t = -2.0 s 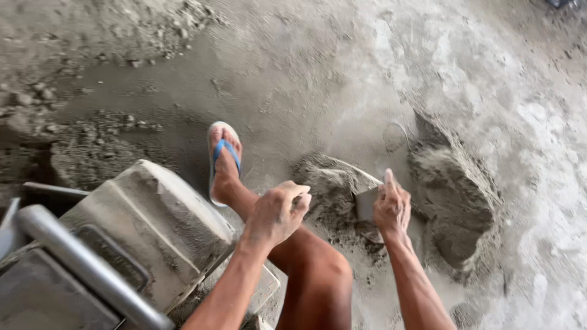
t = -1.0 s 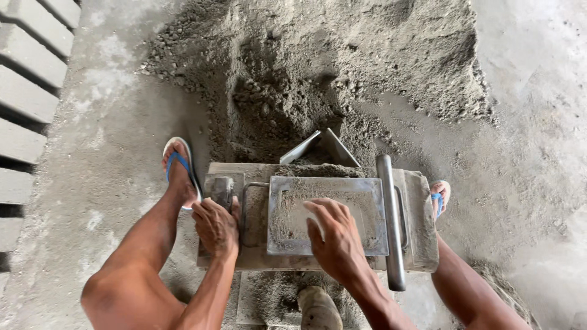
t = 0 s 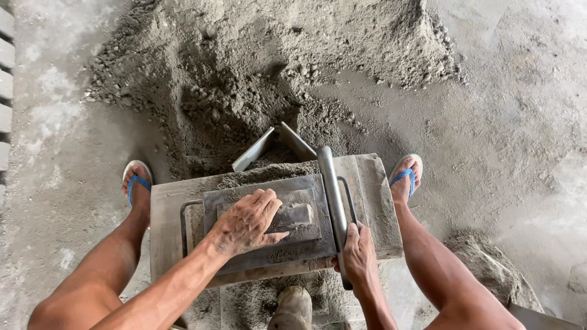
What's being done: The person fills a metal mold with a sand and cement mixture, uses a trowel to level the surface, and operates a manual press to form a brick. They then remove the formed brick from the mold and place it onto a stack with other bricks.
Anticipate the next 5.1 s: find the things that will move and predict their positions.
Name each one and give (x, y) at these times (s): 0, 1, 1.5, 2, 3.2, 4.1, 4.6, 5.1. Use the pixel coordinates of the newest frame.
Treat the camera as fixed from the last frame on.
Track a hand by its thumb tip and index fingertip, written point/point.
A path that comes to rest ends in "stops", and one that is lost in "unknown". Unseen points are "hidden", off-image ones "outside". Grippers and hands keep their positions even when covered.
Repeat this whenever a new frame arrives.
steel pipe: (335, 211) (288, 205) (271, 243) (274, 268) (288, 259) (277, 264) (297, 256) (376, 206)
metal press lid with raised grip: (273, 220) (257, 223) (252, 227) (252, 230) (260, 221) (259, 221) (259, 224) (269, 226)
left hand: (289, 244)/(274, 211) (275, 257)/(255, 205) (253, 266)/(233, 208) (255, 267)/(234, 208) (257, 264)/(235, 206) (253, 268)/(231, 211) (247, 258)/(227, 207) (190, 204)/(194, 209)
right hand: (355, 231)/(350, 236) (275, 241)/(288, 246) (255, 265)/(255, 256) (270, 252)/(264, 259) (274, 252)/(278, 262) (265, 257)/(269, 266) (291, 253)/(286, 266) (367, 207)/(384, 203)

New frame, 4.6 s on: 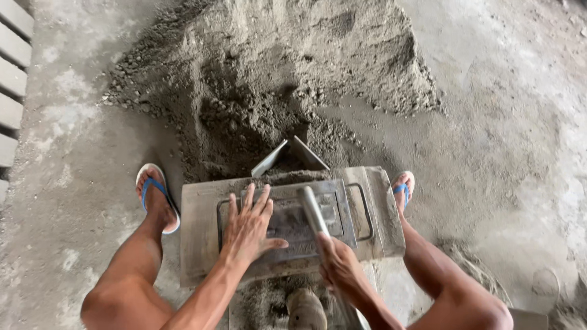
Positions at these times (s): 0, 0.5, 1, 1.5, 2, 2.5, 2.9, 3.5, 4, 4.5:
steel pipe: (326, 246) (385, 209) stops
metal press lid with raised grip: (291, 218) (298, 221) (298, 221) outside outside outside outside (329, 307) (186, 225) (202, 229)
metal brick mold with handles: (293, 225) (298, 225) (298, 221) (327, 327) (314, 296) (278, 295) stops
left hand: (288, 244)/(268, 201) (231, 199)/(230, 204) (228, 199)/(227, 207) (254, 286)/(254, 295) (255, 299)/(259, 303) (265, 293)/(264, 312) outside/(340, 328) outside/(318, 299) (199, 222)/(174, 227) (218, 218)/(191, 222)
right hand: (326, 239)/(319, 253) (380, 208)/(393, 206) (355, 188)/(352, 187) (400, 294)/(389, 299) (372, 285)/(365, 292) (391, 297)/(381, 292) outside/(387, 323) (366, 323)/(363, 292) (237, 270)/(217, 254) (260, 237)/(252, 219)

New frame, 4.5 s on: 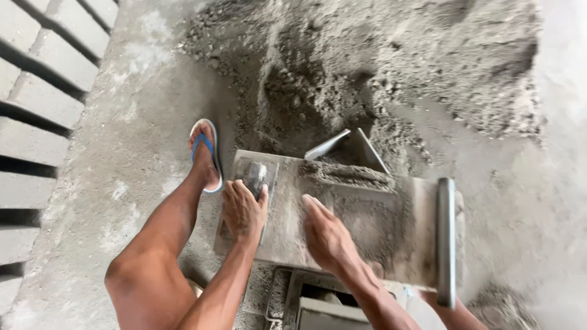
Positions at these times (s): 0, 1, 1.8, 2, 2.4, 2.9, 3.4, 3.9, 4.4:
metal press lid with raised grip: (249, 200) (264, 189) stops
freshly molded cement brick: (335, 316) (360, 290) hidden hidden hidden hidden hidden hidden hidden
left hand: (268, 193)/(241, 189) (293, 226)/(321, 246) unknown
right hand: (310, 226)/(305, 204) (436, 265)/(393, 256) unknown

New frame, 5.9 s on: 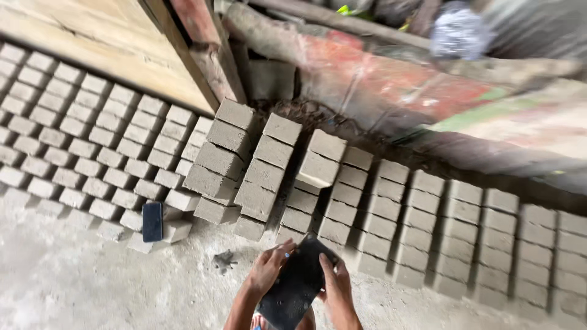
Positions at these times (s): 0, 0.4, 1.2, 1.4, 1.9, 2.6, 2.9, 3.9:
black rectangular base plate: (295, 282) outside outside outside outside outside outside outside
left hand: (283, 248)/(298, 245) outside outside outside outside outside outside outside
right hand: (325, 259)/(325, 257) outside outside outside outside outside outside outside

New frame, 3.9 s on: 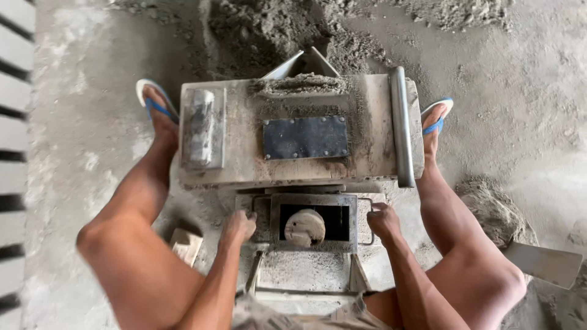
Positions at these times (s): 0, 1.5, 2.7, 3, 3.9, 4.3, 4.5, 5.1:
metal brick mold with handles: (313, 223) (312, 124) stops
pale scooping board: (284, 66) (284, 66) (250, 12) (265, 35) outside (284, 3) (301, 36) outside
gray scooping board: (324, 62) (324, 62) (314, 47) (324, 62) (371, 16) (365, 14) (357, 35) (364, 47)
left hand: (255, 219)/(245, 220) (251, 41)/(248, 53) (253, 20)/(252, 29) (266, 54)/(265, 52) (274, 21)/(268, 14) (273, 30)/(272, 33) (287, 54)/(286, 64) (259, 10)/(253, 8)
right hand: (370, 221)/(372, 212) (366, 40)/(365, 36) (312, 60)/(315, 51) (317, 72)/(320, 75) (362, 55)/(376, 34) (379, 50)/(379, 34) (383, 65)/(368, 71) (379, 39)/(377, 36)

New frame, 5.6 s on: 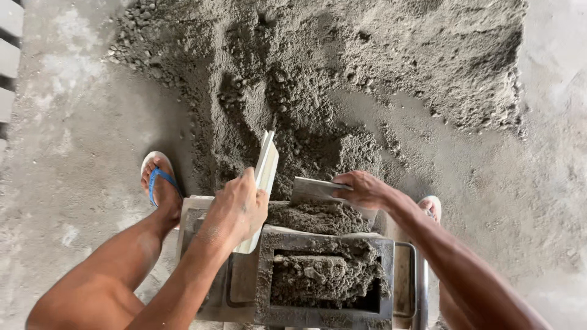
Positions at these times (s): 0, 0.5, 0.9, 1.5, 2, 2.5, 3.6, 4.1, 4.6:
pale scooping board: (260, 183) (266, 220) (296, 253) (304, 265) (307, 247) (296, 285) (261, 181) (317, 152) (304, 174)
gray scooping board: (328, 195) (337, 220) (337, 322) outside (376, 297) (371, 316) (417, 196) (340, 145) (356, 175)
left hand: (256, 202)/(248, 185) (271, 240)/(259, 227) (280, 292)/(282, 272) (280, 298)/(296, 270) (284, 282)/(293, 256) (304, 329)/(292, 297) (252, 187)/(243, 174) (307, 167)/(303, 163) (243, 229)/(245, 237)
right hand: (335, 202)/(338, 202) (346, 219)/(343, 206) (367, 303)/(343, 303) outside (419, 311)/(399, 301) outside/(384, 308) (412, 212)/(419, 208) (348, 172)/(349, 164) (425, 274)/(407, 277)

